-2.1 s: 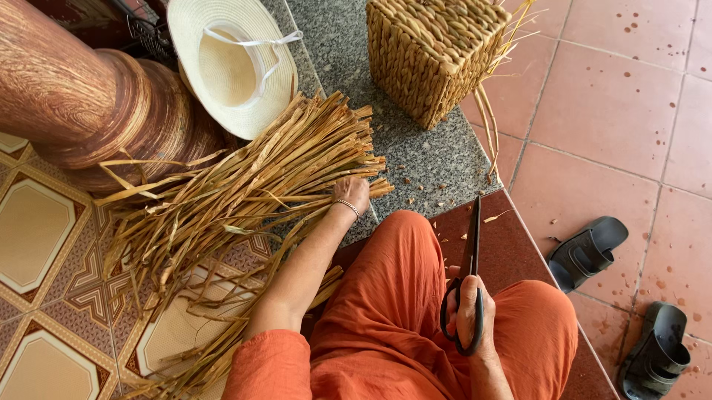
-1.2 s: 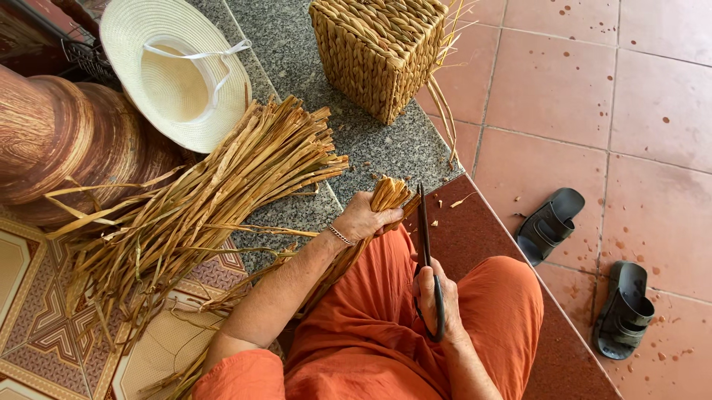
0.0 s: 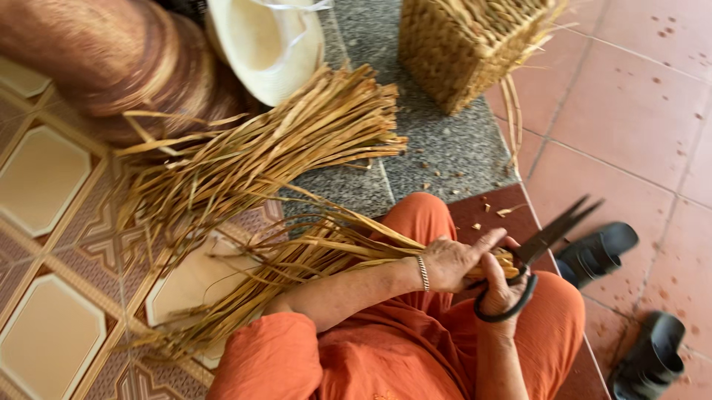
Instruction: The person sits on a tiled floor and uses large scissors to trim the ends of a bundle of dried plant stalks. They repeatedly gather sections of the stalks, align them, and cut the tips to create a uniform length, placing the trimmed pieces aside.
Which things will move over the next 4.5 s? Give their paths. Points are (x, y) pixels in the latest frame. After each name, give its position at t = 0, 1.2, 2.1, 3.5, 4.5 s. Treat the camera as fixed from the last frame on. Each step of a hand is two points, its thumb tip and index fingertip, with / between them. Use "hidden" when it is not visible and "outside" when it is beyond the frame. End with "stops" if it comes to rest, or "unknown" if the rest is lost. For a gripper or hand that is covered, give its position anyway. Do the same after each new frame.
large black scissors: (527, 256) (553, 271) (460, 276) (481, 269) (490, 270)
thick bundle of dried stalks: (350, 250) (379, 87) (308, 141) (343, 158) (334, 153)
left hand: (476, 286)/(500, 225) (357, 81)/(361, 78) (324, 108)/(348, 105) (343, 135)/(363, 134) (323, 132)/(340, 132)
right hand: (492, 257)/(505, 241) (574, 288)/(533, 255) (458, 281)/(447, 263) (493, 268)/(460, 260) (508, 278)/(468, 258)

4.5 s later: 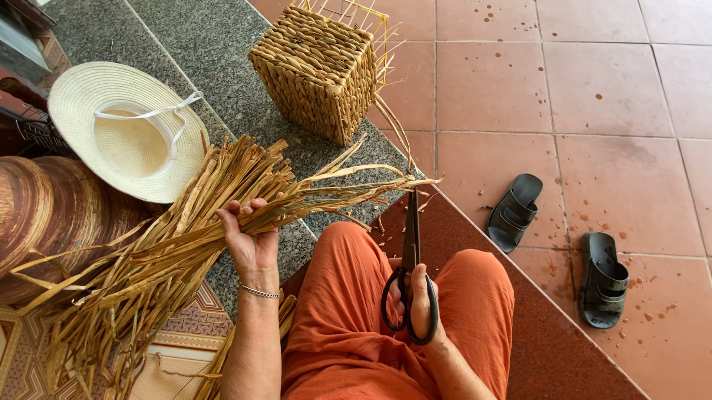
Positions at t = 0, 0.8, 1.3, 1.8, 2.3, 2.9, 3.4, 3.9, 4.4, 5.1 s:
large black scissors: (411, 264) (400, 272) (403, 272) (394, 276) (404, 269) (407, 273) (407, 266) (430, 263) (400, 271) (387, 277)
thick bundle of dried stalks: (236, 224) (242, 223) (247, 224) (233, 220) (235, 222) (244, 224) (256, 228) (238, 221) (230, 216) (238, 220)
left hand: (217, 211)/(233, 205) (211, 215)/(231, 207) (213, 215)/(234, 209) (199, 213)/(222, 203) (199, 216)/(220, 207) (209, 215)/(232, 211) (226, 209)/(250, 211) (208, 210)/(229, 203) (190, 211)/(210, 200) (211, 210)/(231, 200)
right hand: (424, 265)/(393, 263) (411, 272)/(384, 266) (403, 276)/(391, 266) (400, 280)/(383, 271) (407, 269)/(396, 262) (407, 272)/(394, 272) (415, 266)/(396, 266) (438, 261)/(411, 258) (407, 273)/(385, 268) (387, 283)/(377, 268)

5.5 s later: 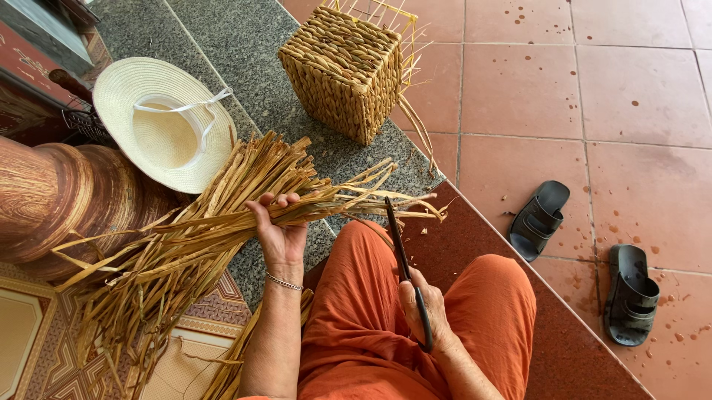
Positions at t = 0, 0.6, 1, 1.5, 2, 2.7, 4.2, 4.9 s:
large black scissors: (406, 276) (436, 271) (429, 266) (444, 265) (414, 268) (425, 270) (431, 264) (432, 261)
thick bundle of dried stalks: (273, 214) (252, 207) (266, 213) (266, 212) (269, 213) (246, 220) (200, 377) (202, 371)
left hand: (247, 205)/(268, 196) (212, 201)/(232, 192) (219, 205)/(238, 198) (223, 203)/(242, 196) (231, 201)/(251, 194) (231, 206)/(251, 195) (263, 379)/(234, 347) (275, 345)/(258, 330)
right hand: (403, 282)/(398, 268) (444, 272)/(415, 264) (449, 264)/(409, 258) (457, 262)/(424, 262) (426, 266)/(398, 266) (434, 261)/(408, 271) (441, 252)/(420, 263) (441, 248)/(421, 260)

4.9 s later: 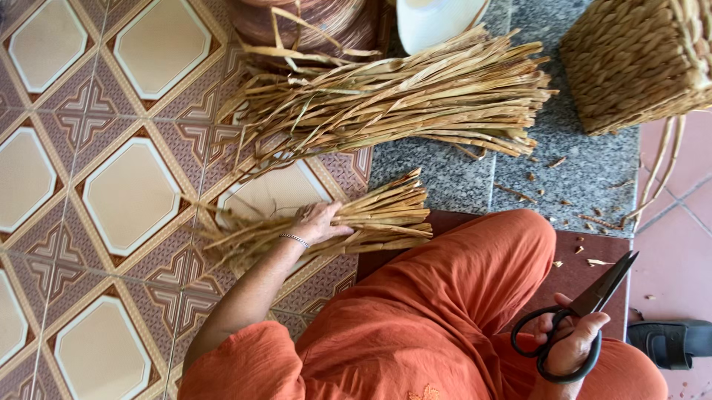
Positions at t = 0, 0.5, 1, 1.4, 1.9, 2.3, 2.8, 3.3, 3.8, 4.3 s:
large black scissors: (575, 313) (579, 312) (569, 308) (553, 303) (567, 311) (593, 326) (577, 322) (572, 320) (568, 311) (571, 313)
thick bundle of dried stalks: (323, 226) (592, 307) stops
small bunch of dried stalks: hidden hidden (418, 89) (489, 239) (494, 258) (485, 212) (425, 120) (427, 129) (468, 161) (493, 239)
left hand: (352, 237)/(343, 211) (409, 118)/(403, 118) (432, 93)/(426, 99) (497, 243)/(495, 242) (504, 259)/(503, 259) (493, 209)/(492, 206) (441, 125)/(434, 121) (436, 137)/(431, 130) (477, 162)/(470, 164) (511, 251)/(507, 245)
right hand: (610, 318)/(556, 298) (598, 314)/(560, 298) (569, 307)/(549, 292) (571, 317)/(540, 283) (582, 319)/(549, 295) (614, 336)/(568, 306) (608, 331)/(557, 305) (594, 323)/(553, 301) (580, 316)/(547, 291) (585, 326)/(552, 294)

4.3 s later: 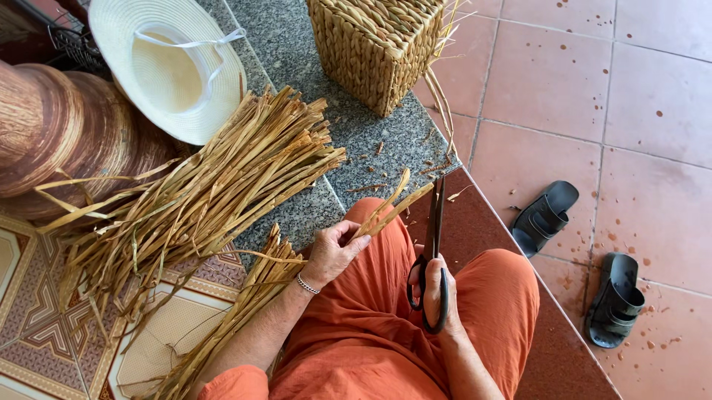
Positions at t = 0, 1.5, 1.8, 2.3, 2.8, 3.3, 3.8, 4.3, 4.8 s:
large black scissors: (432, 256) (436, 260) (450, 256) (435, 256) (427, 255) (430, 253) (436, 254) (435, 256) (421, 254)
small bunch of dried stalks: (350, 238) (361, 251) (322, 202) (291, 195) (341, 238) (353, 250) (342, 240) (301, 185) (330, 220)
left hand: (367, 238)/(365, 235) (379, 249)/(379, 252) (333, 200)/(326, 196) (301, 193)/(293, 196) (360, 231)/(351, 237) (372, 243)/(361, 247) (355, 231)/(350, 238) (316, 187)/(306, 184) (352, 222)/(348, 220)
right hand: (438, 260)/(418, 248) (443, 259)/(416, 259) (465, 252)/(432, 251) (444, 255)/(419, 252) (434, 258)/(415, 248) (433, 254)/(416, 249) (443, 253)/(419, 255) (441, 253)/(418, 251) (423, 258)/(408, 251)

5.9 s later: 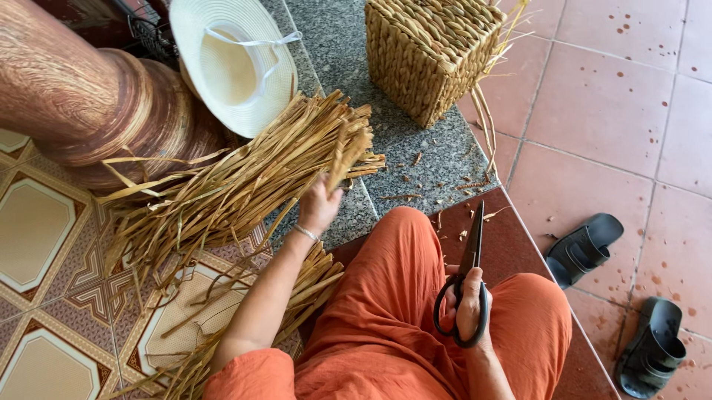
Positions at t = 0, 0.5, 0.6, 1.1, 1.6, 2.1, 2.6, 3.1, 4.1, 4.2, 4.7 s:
large black scissors: (467, 276) (461, 272) (457, 271) (453, 270) (457, 270) (462, 271) (460, 269) (462, 270) (476, 273) (472, 273) (466, 270)
small bunch of dried stalks: (328, 189) (317, 181) (339, 197) (376, 236) (387, 241) (388, 243) (388, 239) (386, 238) (321, 183) (311, 176) (335, 185)
left hand: (338, 188)/(335, 183) (330, 175)/(321, 184) (356, 199)/(344, 205) (396, 243)/(391, 240) (408, 247)/(405, 242) (409, 250)/(403, 249) (406, 239)/(410, 239) (409, 241)/(405, 239) (335, 178)/(329, 175) (328, 170)/(320, 169) (351, 187)/(347, 187)
right hand: (480, 268)/(448, 270) (465, 271)/(445, 266) (460, 271)/(439, 265) (457, 273)/(441, 261) (461, 274)/(444, 263) (462, 273)/(445, 267) (464, 274)/(446, 261) (469, 276)/(449, 262) (490, 270)/(458, 268) (484, 269)/(452, 268) (466, 269)/(446, 262)

